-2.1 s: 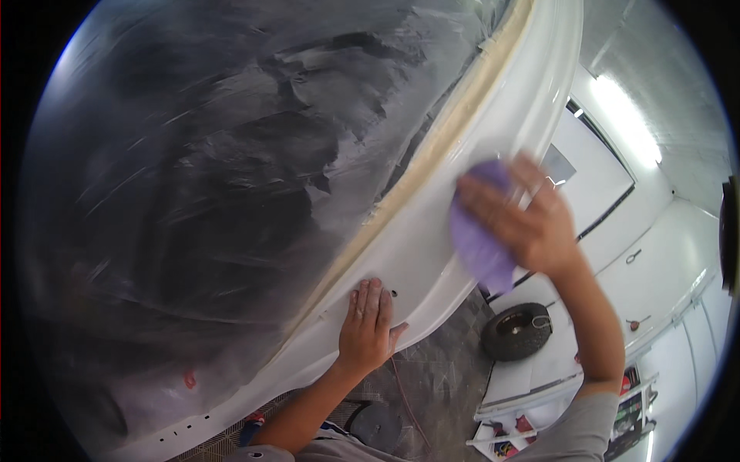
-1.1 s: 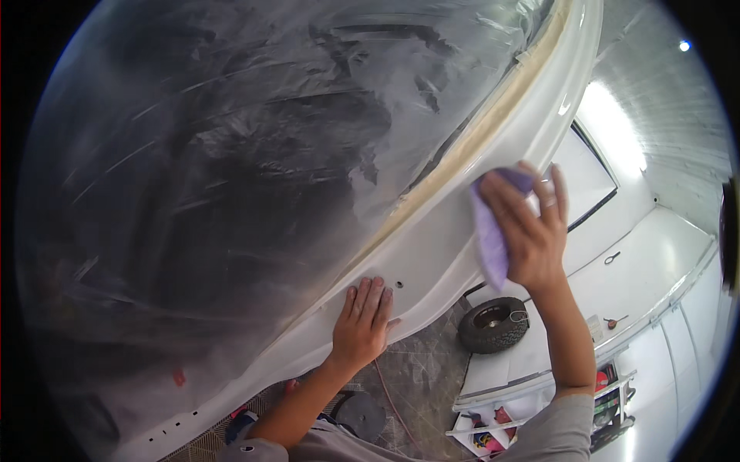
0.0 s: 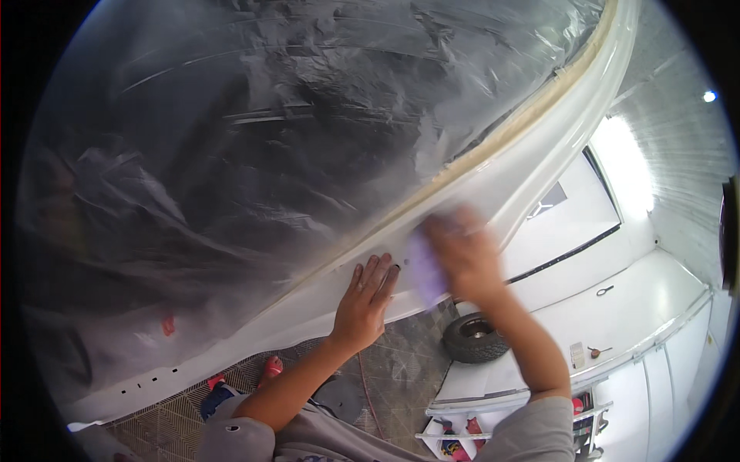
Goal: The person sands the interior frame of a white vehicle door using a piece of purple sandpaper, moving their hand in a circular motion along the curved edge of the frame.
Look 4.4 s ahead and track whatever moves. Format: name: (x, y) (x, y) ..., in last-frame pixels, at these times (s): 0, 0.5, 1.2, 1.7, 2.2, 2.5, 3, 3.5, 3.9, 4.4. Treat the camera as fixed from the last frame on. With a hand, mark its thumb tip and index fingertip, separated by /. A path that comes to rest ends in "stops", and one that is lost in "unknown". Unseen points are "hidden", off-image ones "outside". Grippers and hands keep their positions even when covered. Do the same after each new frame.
purple sandpaper disc: (430, 263) (451, 243) (457, 252) (435, 269) (445, 284) (379, 315) (467, 254) (360, 304) (358, 309) (306, 351)
left hand: (388, 301)/(394, 270) (384, 299)/(393, 269) (363, 306)/(371, 285) (356, 309)/(368, 293) (345, 318)/(357, 308) (335, 323)/(348, 319) (328, 333)/(338, 327) (326, 332)/(337, 332) (324, 337)/(334, 335) (312, 335)/(322, 316)
right hand: (450, 247)/(442, 227) (461, 242)/(448, 220) (468, 246)/(459, 218) (453, 268)/(445, 240) (444, 285)/(431, 262) (397, 312)/(382, 290) (451, 260)/(445, 225) (401, 288)/(399, 271) (384, 300)/(373, 273) (320, 359)/(312, 331)

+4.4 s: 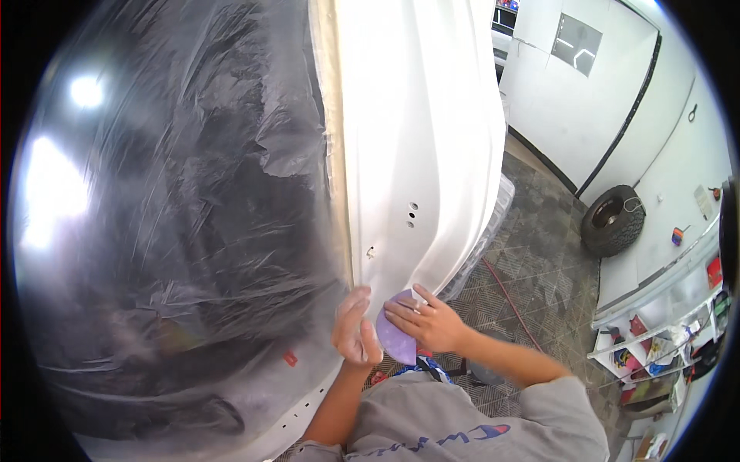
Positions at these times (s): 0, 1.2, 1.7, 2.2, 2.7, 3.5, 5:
purple sandpaper disc: (398, 329) (401, 317) (419, 269) (422, 235) (422, 161) (415, 202) (350, 88)
left hand: (370, 318)/(369, 299) (396, 316)/(409, 311) (432, 268)/(417, 246) (439, 241)/(412, 209) (447, 186)/(409, 134) (436, 208)/(400, 171) (352, 105)/(341, 48)
right hand: (415, 331)/(395, 310) (422, 316)/(415, 313) (486, 228)/(491, 212) (489, 234)/(491, 215) (487, 236)/(491, 217) (477, 238)/(480, 220) (473, 243)/(471, 230)

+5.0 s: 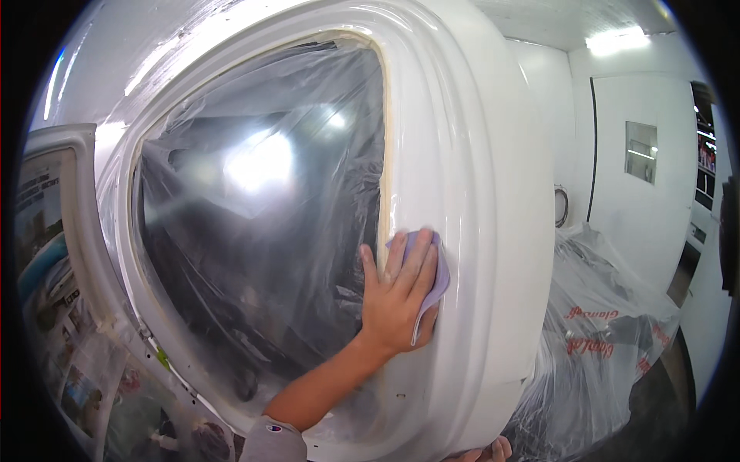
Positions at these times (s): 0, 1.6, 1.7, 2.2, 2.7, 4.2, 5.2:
purple sandpaper disc: (427, 277) (422, 249) (420, 364) (408, 459) outside (499, 286) (464, 372)
left hand: (428, 290)/(428, 243) (442, 272)/(441, 223) (430, 351)/(435, 310) (421, 458)/(424, 436) (445, 187)/(424, 127) (472, 449)/(472, 419) (473, 450)/(478, 423)
right hand: (479, 451)/(494, 441) (477, 453)/(495, 442) (477, 457)/(495, 448) outside/(411, 457) outside (493, 317)/(485, 289) (494, 362)/(483, 334)

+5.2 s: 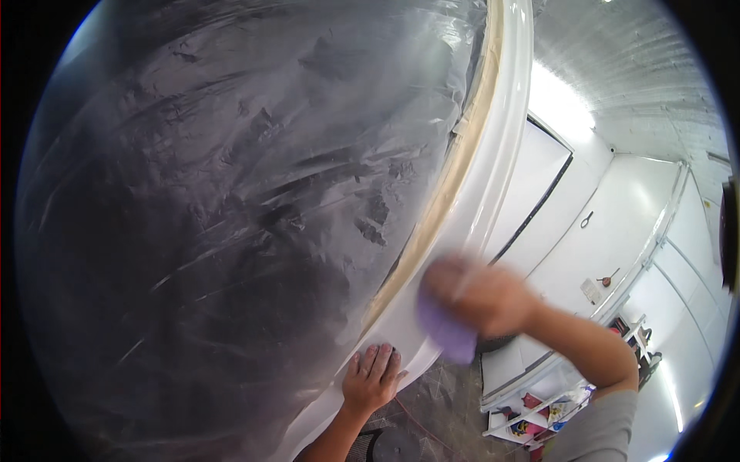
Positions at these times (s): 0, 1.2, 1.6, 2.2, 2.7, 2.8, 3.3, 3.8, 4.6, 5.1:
purple sandpaper disc: (447, 314) (517, 342) (476, 309) (476, 222) (458, 211) (443, 198) (408, 367) (374, 366) (392, 376) (409, 368)
left hand: (405, 372)/(399, 352) (496, 252)/(490, 195) (383, 390)/(363, 370) (364, 403)/(347, 384) (356, 407)/(340, 380) (349, 405)/(335, 377) (341, 362)/(334, 338) (331, 414)/(319, 393) (328, 439)/(315, 407) (275, 438)/(260, 407)
right hand: (468, 293)/(453, 278) (511, 339)/(510, 321) (470, 288)/(479, 260) (421, 267)/(474, 225) (441, 249)/(476, 199) (433, 247)/(469, 196) (399, 371)/(424, 335) (373, 361)/(387, 325) (382, 364)/(407, 334) (394, 356)/(418, 320)

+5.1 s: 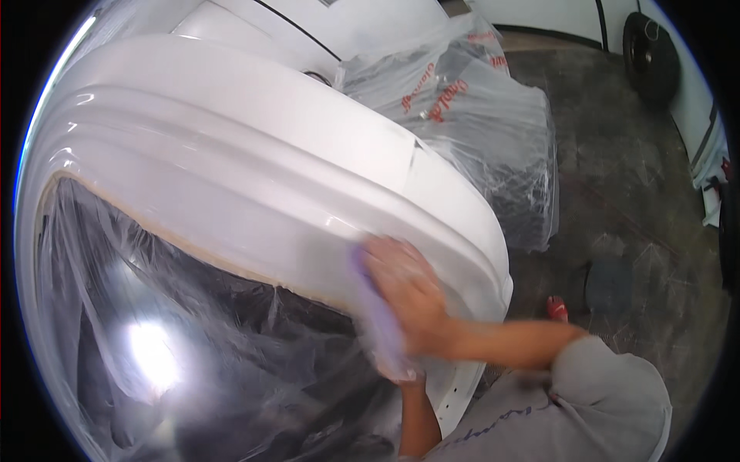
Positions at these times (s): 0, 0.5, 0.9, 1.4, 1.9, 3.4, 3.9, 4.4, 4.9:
purple sandpaper disc: (379, 303) (264, 299) (498, 316) (445, 315) (386, 330) (376, 298) (326, 273) (391, 300) (190, 219)
left hand: (383, 362)/(381, 335) (407, 357)/(328, 325) (412, 271)/(378, 235) (450, 342)/(431, 313) (379, 322)/(329, 307) (346, 295)/(342, 253) (336, 277)/(339, 248) (360, 293)/(369, 268) (213, 240)/(210, 196)
right hand: (364, 292)/(358, 245) (321, 308)/(302, 249) (483, 325)/(481, 298) (479, 300)/(469, 290) (486, 286)/(481, 282) (491, 242)/(487, 233) (495, 243)/(491, 233) (498, 241)/(492, 233) (491, 244)/(488, 234)

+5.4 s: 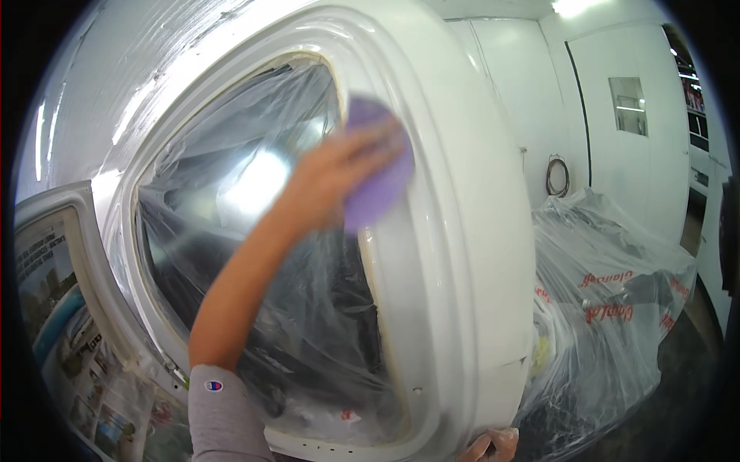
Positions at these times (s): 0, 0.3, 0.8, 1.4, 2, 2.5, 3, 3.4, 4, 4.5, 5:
purple sandpaper disc: (377, 165) (355, 112) (419, 281) (475, 439) (509, 428) (511, 418) (441, 332) (437, 165) (433, 180) (421, 154) (442, 127)
left hand: (373, 189)/(402, 157) (368, 149)/(386, 110) (405, 267)/(428, 239) (446, 453)/(463, 440) (438, 185)/(416, 131) (469, 430)/(478, 407) (452, 458)/(468, 441) (445, 460)/(462, 447) (442, 457)/(459, 446) (441, 456)/(460, 446) (450, 458)/(467, 446)
right hand: (489, 436)/(490, 430) (487, 436)/(489, 432) (487, 436)/(490, 434) outside/(497, 435) (508, 439)/(536, 415) (502, 417)/(540, 373) (449, 341)/(459, 305) (451, 220)/(439, 131) (432, 194)/(419, 125) (412, 134)/(394, 84) (438, 142)/(415, 74)

